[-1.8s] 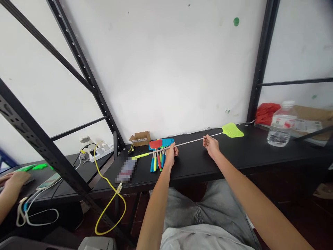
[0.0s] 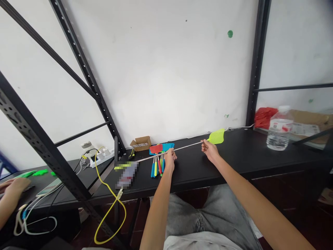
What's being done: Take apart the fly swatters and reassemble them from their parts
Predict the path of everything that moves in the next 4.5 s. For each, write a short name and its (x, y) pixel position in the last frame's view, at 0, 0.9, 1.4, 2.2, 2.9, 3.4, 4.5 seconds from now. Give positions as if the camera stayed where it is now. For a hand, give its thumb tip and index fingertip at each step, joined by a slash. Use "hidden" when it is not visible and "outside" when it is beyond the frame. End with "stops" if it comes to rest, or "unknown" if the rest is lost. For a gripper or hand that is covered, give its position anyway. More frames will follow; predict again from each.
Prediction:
lime yellow telescopic fly swatter: (178, 149) (179, 151) (180, 151) (180, 151) (177, 151) (168, 154) (178, 152)
left hand: (174, 148)/(171, 155) (179, 149)/(176, 155) (181, 149)/(177, 155) (177, 146)/(176, 153) (171, 148)/(172, 156) (175, 148)/(176, 157) (167, 147)/(168, 157)
right hand: (204, 139)/(201, 142) (203, 138)/(198, 144) (205, 138)/(199, 141) (216, 137)/(208, 140) (210, 138)/(209, 143) (194, 146)/(192, 150) (215, 140)/(215, 138)

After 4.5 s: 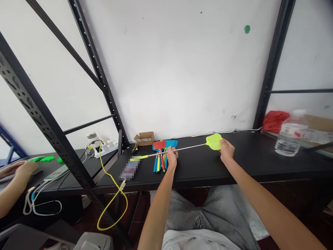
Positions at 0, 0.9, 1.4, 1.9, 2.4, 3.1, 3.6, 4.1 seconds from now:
lime yellow telescopic fly swatter: (182, 149) (181, 150) (181, 150) (181, 150) (188, 148) (202, 148) (199, 148) (203, 145)
left hand: (171, 144)/(172, 153) (175, 145)/(174, 153) (178, 146)/(177, 153) (181, 146)/(180, 154) (176, 143)/(178, 153) (177, 145)/(177, 154) (181, 146)/(182, 154) (183, 147)/(186, 149)
right hand: (221, 140)/(221, 139) (210, 143)/(209, 147) (207, 145)/(206, 148) (200, 149)/(197, 153) (208, 148)/(207, 147) (219, 150)/(218, 149) (211, 148)/(210, 147) (226, 142)/(226, 139)

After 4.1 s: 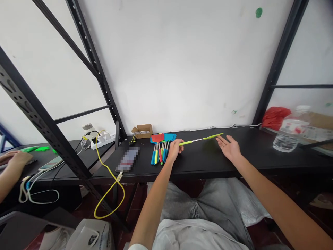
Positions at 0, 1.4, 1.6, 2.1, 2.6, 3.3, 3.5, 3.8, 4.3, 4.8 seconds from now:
lime yellow telescopic fly swatter: (202, 139) (207, 143) (212, 141) (215, 140) (217, 140) stops
blue telescopic fly swatter: (168, 144) (168, 144) (168, 144) (168, 144) (168, 144) (171, 143) (173, 145) (173, 144) (176, 146) (176, 145)
left hand: (181, 141)/(185, 142) (179, 148)/(178, 147) (179, 148)/(178, 147) (179, 148)/(177, 148) (178, 148)/(177, 148) (176, 148)/(174, 148) (174, 148)/(173, 148) (171, 147)/(172, 147) (178, 149)/(180, 148) (176, 148)/(178, 145)
right hand: (224, 136)/(225, 134) (209, 150)/(203, 145) (212, 149)/(206, 143) (216, 149)/(209, 144) (214, 146)/(210, 146) (219, 149)/(213, 145) (218, 147)/(213, 145) (217, 146)/(213, 146) stops

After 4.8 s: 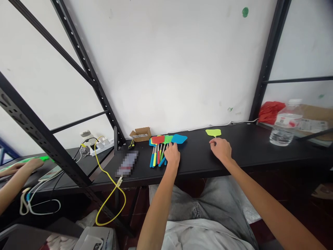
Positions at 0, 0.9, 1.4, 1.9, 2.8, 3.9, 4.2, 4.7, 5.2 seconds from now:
blue telescopic fly swatter: (173, 147) (187, 141) (189, 143) (189, 143) (195, 144) (193, 145) (195, 144) (193, 147) (191, 146)
left hand: (174, 149)/(176, 146) (185, 144)/(186, 139) (189, 146)/(188, 144) (189, 145)/(187, 144) (196, 142)/(195, 151) (195, 146)/(193, 155) (195, 146)/(195, 156) (195, 144)/(194, 151) (193, 143)/(193, 150)
right hand: (214, 143)/(210, 144) (191, 143)/(188, 143) (191, 143)/(191, 142) (190, 142)/(191, 141) (192, 137)/(194, 140) (191, 136)/(194, 139) (195, 134)/(196, 136) (193, 136)/(193, 138) (191, 139)/(190, 141)

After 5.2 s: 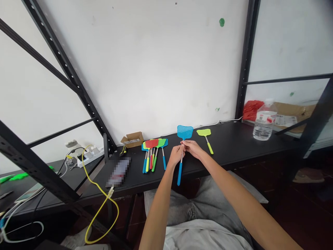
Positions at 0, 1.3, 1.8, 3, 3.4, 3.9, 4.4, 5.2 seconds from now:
blue telescopic fly swatter: (183, 149) (187, 155) (184, 148) (184, 152) (184, 149) (180, 146) (179, 149) (188, 155)
left hand: (185, 145)/(185, 152) (188, 157)/(187, 167) (185, 148)/(186, 158) (185, 156)/(183, 168) (184, 155)/(183, 166) (181, 150)/(183, 162) (180, 155)/(183, 168) (185, 173)/(182, 187)
right hand: (182, 141)/(182, 144) (186, 136)/(187, 140) (181, 141)/(182, 147) (186, 132)/(185, 135) (185, 130)/(183, 134) (178, 140)/(178, 146) (177, 136)/(177, 142) (193, 123)/(192, 126)

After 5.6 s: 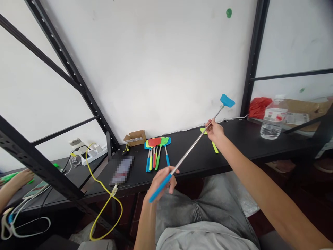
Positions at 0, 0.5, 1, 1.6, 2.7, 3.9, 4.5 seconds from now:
blue telescopic fly swatter: (194, 146) (184, 143) (177, 148) (177, 149) (173, 152) (182, 153) (179, 153)
left hand: (171, 168)/(180, 172) (172, 148)/(180, 152) (160, 150)/(164, 157) (169, 147)/(172, 157) (165, 153)/(166, 158) (175, 156)/(174, 156) (166, 151)/(168, 160)
right hand: (211, 119)/(209, 121) (196, 133)/(194, 136) (203, 139)/(200, 141) (204, 140)/(201, 143) (203, 141)/(201, 143) (202, 142)/(200, 144) (206, 140)/(202, 142)

